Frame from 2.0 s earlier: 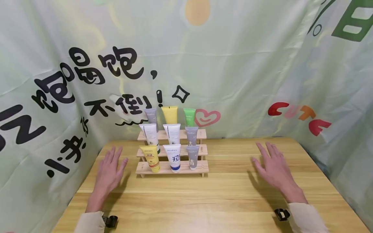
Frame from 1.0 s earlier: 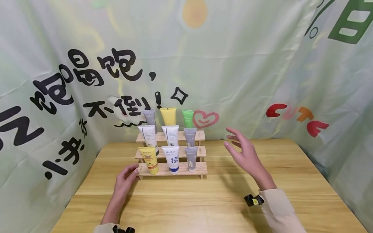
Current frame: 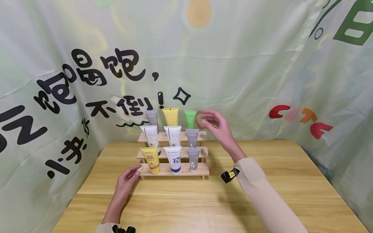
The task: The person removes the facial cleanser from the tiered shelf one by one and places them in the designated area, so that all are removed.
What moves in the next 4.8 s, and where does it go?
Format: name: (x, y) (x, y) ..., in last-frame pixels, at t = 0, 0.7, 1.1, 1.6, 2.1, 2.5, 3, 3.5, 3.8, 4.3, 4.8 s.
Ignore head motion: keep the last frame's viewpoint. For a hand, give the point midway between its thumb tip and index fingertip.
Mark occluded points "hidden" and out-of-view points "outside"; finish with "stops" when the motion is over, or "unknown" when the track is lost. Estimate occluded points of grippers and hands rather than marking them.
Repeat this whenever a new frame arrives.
green facial cleanser tube: (191, 120) (191, 120) (191, 120) (194, 120) (201, 120) (207, 126) (215, 133) (219, 137) (220, 140) (220, 142) (221, 143)
right hand: (206, 117) (197, 117) (194, 120) (197, 120) (203, 119) (210, 120) (219, 130) (223, 138) (224, 141) (225, 145) (227, 147)

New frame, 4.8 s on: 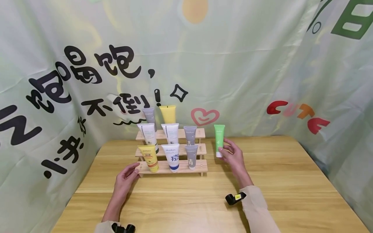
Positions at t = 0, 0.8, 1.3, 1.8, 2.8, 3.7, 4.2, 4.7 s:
green facial cleanser tube: (219, 140) (217, 146) (215, 148) stops
right hand: (225, 144) (224, 148) (220, 150) (220, 151) (223, 143) (207, 129) (195, 116) (181, 108)

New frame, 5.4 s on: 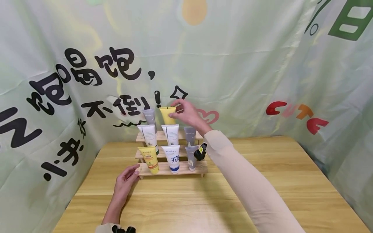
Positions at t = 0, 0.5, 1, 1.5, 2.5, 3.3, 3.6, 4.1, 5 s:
large plain yellow cleanser tube: (168, 117) (169, 117) (172, 116) (185, 114) (208, 120) (223, 134) (225, 141) (231, 147) (235, 148)
right hand: (173, 111) (173, 115) (176, 112) (190, 107) (212, 108) (227, 119) (230, 127) (234, 138) (242, 142)

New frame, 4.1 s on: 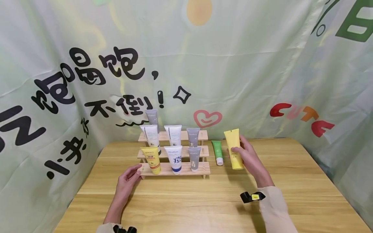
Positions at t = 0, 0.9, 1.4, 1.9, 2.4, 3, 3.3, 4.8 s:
right hand: (237, 140) (245, 144) (242, 147) (238, 150) (239, 149) (239, 150) (239, 149) (186, 115)

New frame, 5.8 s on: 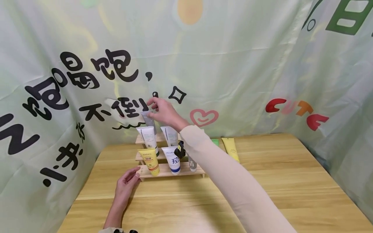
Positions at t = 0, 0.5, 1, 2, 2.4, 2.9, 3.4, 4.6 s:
gray cleanser tube with white cap: (149, 120) (149, 120) (152, 114) (186, 95) (203, 105) (219, 119) (225, 136) (244, 141)
right hand: (148, 110) (149, 117) (155, 108) (194, 86) (205, 91) (222, 109) (226, 129) (251, 141)

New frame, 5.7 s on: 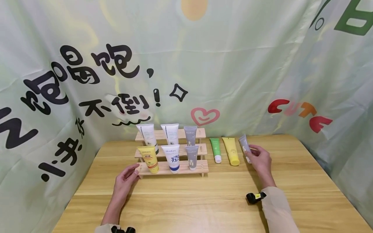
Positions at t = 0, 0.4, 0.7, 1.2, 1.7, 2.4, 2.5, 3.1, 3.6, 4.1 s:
right hand: (251, 149) (251, 150) (254, 151) (256, 149) (252, 143) (226, 143) (224, 143) (208, 140) (199, 140) (194, 140)

